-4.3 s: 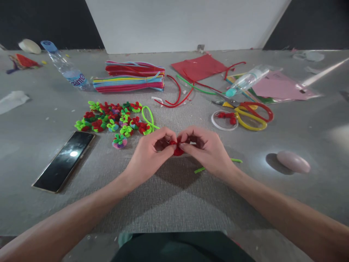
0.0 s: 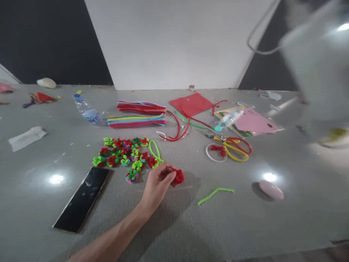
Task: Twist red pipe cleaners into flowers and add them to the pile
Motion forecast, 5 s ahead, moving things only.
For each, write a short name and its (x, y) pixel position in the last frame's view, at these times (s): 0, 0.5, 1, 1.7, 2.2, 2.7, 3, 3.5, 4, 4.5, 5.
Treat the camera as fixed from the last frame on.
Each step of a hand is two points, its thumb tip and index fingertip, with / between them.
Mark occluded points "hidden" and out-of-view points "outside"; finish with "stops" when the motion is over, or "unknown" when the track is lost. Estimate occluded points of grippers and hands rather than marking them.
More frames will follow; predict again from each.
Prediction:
red pipe cleaner flower: (177, 177) (180, 181) (179, 179) (180, 180) (180, 179) (177, 175) (172, 166) (180, 173) (184, 176) (181, 177) (180, 179)
white power bank with cable: hidden (139, 100) (139, 113) (135, 115) (136, 114) stops
left hand: (177, 172)/(176, 173) (178, 179)/(178, 180) (176, 179)/(179, 179) (176, 180)/(179, 178) (176, 178)/(178, 177) (177, 172)/(176, 174) (171, 164)/(170, 163) (178, 174)/(182, 169) (180, 178)/(182, 178) (178, 178)/(177, 178) (176, 180)/(178, 181)

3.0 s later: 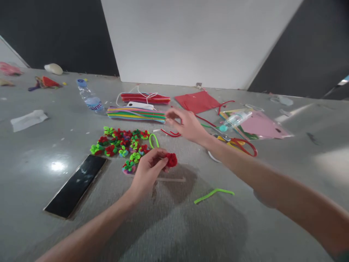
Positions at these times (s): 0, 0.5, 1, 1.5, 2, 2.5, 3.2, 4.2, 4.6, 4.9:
red pipe cleaner flower: (171, 160) (179, 169) (182, 172) (179, 173) (178, 175) (179, 175) (180, 169) (178, 174) stops
left hand: (170, 158)/(169, 157) (176, 169)/(181, 164) (179, 174)/(181, 174) (176, 173)/(175, 173) (174, 176)/(176, 177) (174, 177)/(177, 179) (175, 171)/(176, 168) (174, 175)/(177, 170) stops
right hand: (168, 120)/(164, 119) (179, 168)/(176, 167) (183, 174)/(179, 172) (182, 170)/(179, 172) (183, 173)/(184, 178) (181, 173)/(183, 182) (185, 169)/(186, 169) (183, 176)/(182, 174) stops

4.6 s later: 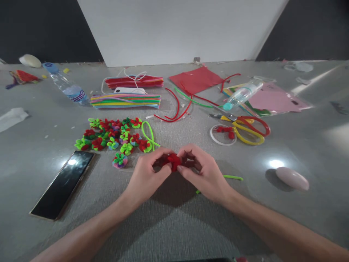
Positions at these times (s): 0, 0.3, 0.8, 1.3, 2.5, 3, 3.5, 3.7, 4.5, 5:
red pipe cleaner flower: (174, 162) (173, 161) (174, 163) (178, 160) (179, 161) (180, 160) (182, 157) stops
left hand: (168, 166)/(178, 159) (168, 165)/(174, 159) (169, 164)/(174, 156) (174, 168)/(179, 150) (174, 167)/(179, 154) (174, 163)/(176, 151) (166, 156)/(170, 168) (166, 155)/(170, 166) stops
right hand: (179, 167)/(178, 163) (180, 165)/(178, 162) (179, 171)/(175, 162) (183, 162)/(181, 155) (183, 163)/(183, 157) (185, 163)/(183, 151) (186, 160)/(186, 148) stops

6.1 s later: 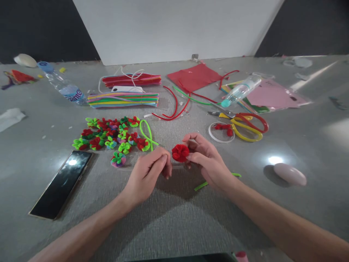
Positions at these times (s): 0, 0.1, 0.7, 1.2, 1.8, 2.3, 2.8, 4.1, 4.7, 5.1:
red pipe cleaner flower: (181, 153) (180, 153) (179, 154) (177, 158) (175, 159) (169, 150) (170, 129) stops
short lime green pipe cleaner: (218, 178) (218, 178) (218, 178) (218, 178) (218, 178) (218, 178) (218, 178) (207, 168) (197, 159) (177, 153)
translucent glue stick: (162, 167) (162, 167) (162, 167) (162, 167) (162, 167) (162, 167) (162, 167) (173, 144) (157, 149) (153, 159)
left hand: (166, 155)/(167, 171) (166, 156)/(167, 172) (163, 155)/(170, 161) (176, 169)/(178, 147) (173, 166)/(178, 155) (171, 156)/(171, 150) (170, 134)/(169, 125) (168, 148)/(181, 138) (166, 149)/(170, 151) (170, 152)/(160, 164)
right hand: (185, 156)/(184, 143) (184, 156)/(184, 143) (184, 157)/(183, 144) (183, 160)/(181, 145) (181, 163)/(180, 147) (188, 146)/(190, 146) (214, 173)/(210, 178) (191, 157)/(187, 159) (189, 150)/(192, 150) (183, 152)/(185, 153)

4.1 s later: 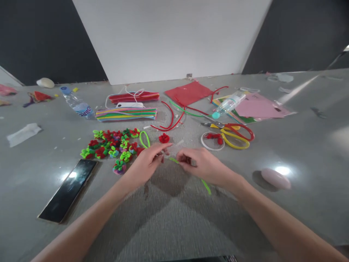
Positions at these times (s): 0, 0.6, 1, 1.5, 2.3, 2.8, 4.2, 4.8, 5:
short lime green pipe cleaner: (194, 170) (183, 162) (168, 157) (180, 150) (171, 158) (169, 157) (170, 167) (171, 173) (171, 173)
translucent glue stick: (165, 151) (152, 154) (148, 162) (147, 164) (146, 163) (144, 163) (149, 167) (156, 169) (156, 169)
left hand: (163, 155)/(174, 146) (161, 156)/(165, 158) (164, 158)/(156, 169) (165, 161)/(158, 170) (162, 160)/(168, 159) (162, 158)/(167, 158) (171, 173)/(168, 180) (175, 179)/(175, 181) (174, 179)/(173, 180)
right hand: (184, 163)/(180, 164) (181, 157)/(183, 156) (176, 158)/(177, 159) (179, 153)/(181, 161) (178, 157)/(176, 170) (174, 161)/(174, 170) (180, 170)/(180, 177) (175, 170)/(179, 178) (174, 169)/(178, 177)

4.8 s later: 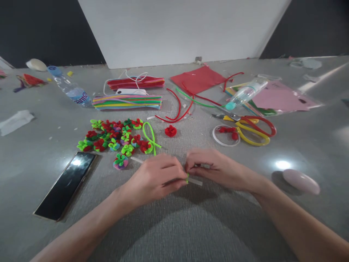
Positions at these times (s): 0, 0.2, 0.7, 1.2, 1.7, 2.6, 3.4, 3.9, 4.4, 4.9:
short lime green pipe cleaner: (187, 178) (186, 178) (182, 167) (177, 157) (181, 163) (180, 162) (185, 168) (179, 159) (180, 159) (184, 168)
translucent glue stick: (166, 170) (166, 170) (160, 169) (153, 168) (163, 169) (155, 164) (164, 166) (156, 162) (158, 161) (155, 163)
left hand: (186, 180)/(186, 183) (185, 180)/(184, 182) (176, 168)/(174, 178) (173, 160)/(178, 163) (178, 164)/(181, 169) (176, 163)/(174, 169) (181, 170)/(181, 174) (173, 160)/(174, 163) (172, 160)/(177, 163) (173, 166)/(172, 174)
right hand: (187, 170)/(190, 178) (186, 169)/(189, 178) (188, 167)/(189, 176) (187, 162)/(181, 167) (180, 165)/(183, 172) (187, 163)/(185, 170) (185, 159)/(187, 166) (187, 158)/(184, 164) (180, 163)/(183, 166) (186, 163)/(189, 169)

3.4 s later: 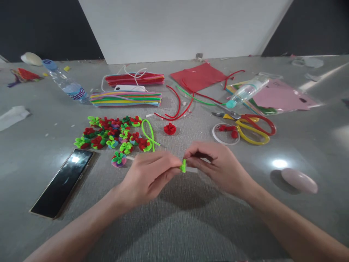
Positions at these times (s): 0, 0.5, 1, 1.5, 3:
short lime green pipe cleaner: (184, 166) (178, 157) (178, 157) (183, 166) (182, 172)
translucent glue stick: (162, 164) (155, 160) (156, 159) (153, 161) (153, 162)
left hand: (179, 169)/(179, 172) (172, 158)/(172, 161) (171, 159)/(175, 161) (171, 164)/(171, 172) (171, 168)/(170, 175)
right hand: (184, 158)/(185, 164) (186, 156)/(183, 162) (179, 161)/(181, 164) (185, 161)/(187, 168) (186, 165)/(188, 173)

